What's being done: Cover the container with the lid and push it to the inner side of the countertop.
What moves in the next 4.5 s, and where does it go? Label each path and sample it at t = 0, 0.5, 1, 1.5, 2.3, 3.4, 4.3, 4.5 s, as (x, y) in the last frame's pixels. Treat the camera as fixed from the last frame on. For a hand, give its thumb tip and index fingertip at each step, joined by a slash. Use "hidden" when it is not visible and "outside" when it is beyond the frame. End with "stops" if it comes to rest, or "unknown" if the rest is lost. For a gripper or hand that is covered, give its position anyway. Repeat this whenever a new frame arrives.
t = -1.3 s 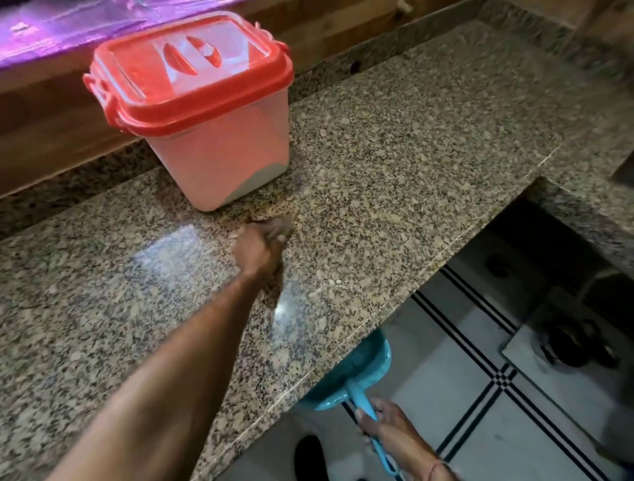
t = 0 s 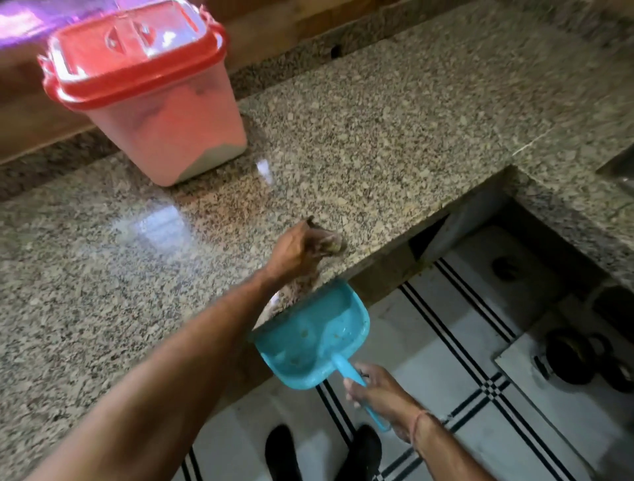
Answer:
blue plastic dustpan: (317, 340) (336, 330) (320, 344) (307, 354) (276, 380) (258, 402) (247, 411) (243, 411)
dirty brownish cloth: (324, 242) (339, 248) (237, 242) (301, 245) (203, 286) (257, 303) (226, 330) (182, 294)
left hand: (331, 243)/(335, 244) (335, 250)/(344, 245) (244, 247)/(248, 249) (308, 254)/(313, 249) (195, 291)/(209, 280) (255, 310)/(261, 297) (228, 334)/(230, 334) (176, 301)/(179, 294)
right hand: (347, 382)/(341, 376) (365, 373)/(362, 367) (349, 394)/(347, 395) (335, 404)/(331, 395) (299, 439)/(300, 435) (280, 466)/(282, 459) (262, 454)/(261, 458) (266, 457)/(266, 461)

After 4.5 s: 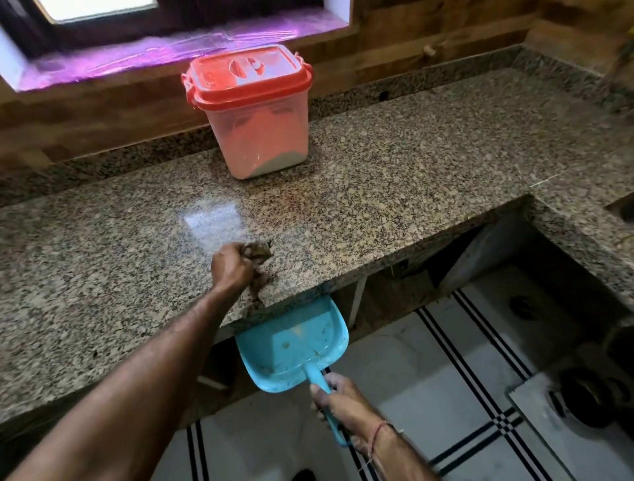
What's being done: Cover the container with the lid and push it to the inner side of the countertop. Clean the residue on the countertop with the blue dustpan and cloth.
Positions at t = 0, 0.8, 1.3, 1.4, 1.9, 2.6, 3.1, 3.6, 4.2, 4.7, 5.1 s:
blue plastic dustpan: (295, 347) (304, 361) (261, 424) (233, 456) outside outside outside outside outside stops
dirty brownish cloth: (256, 253) (293, 325) (225, 404) (189, 432) outside outside outside outside outside outside outside
left hand: (252, 256)/(253, 253) (292, 328)/(294, 324) (214, 397)/(213, 399) (178, 429)/(179, 432) outside outside outside outside outside outside outside
right hand: (311, 386)/(310, 389) (315, 399)/(317, 404) (287, 468)/(293, 472) outside outside outside outside outside outside outside outside

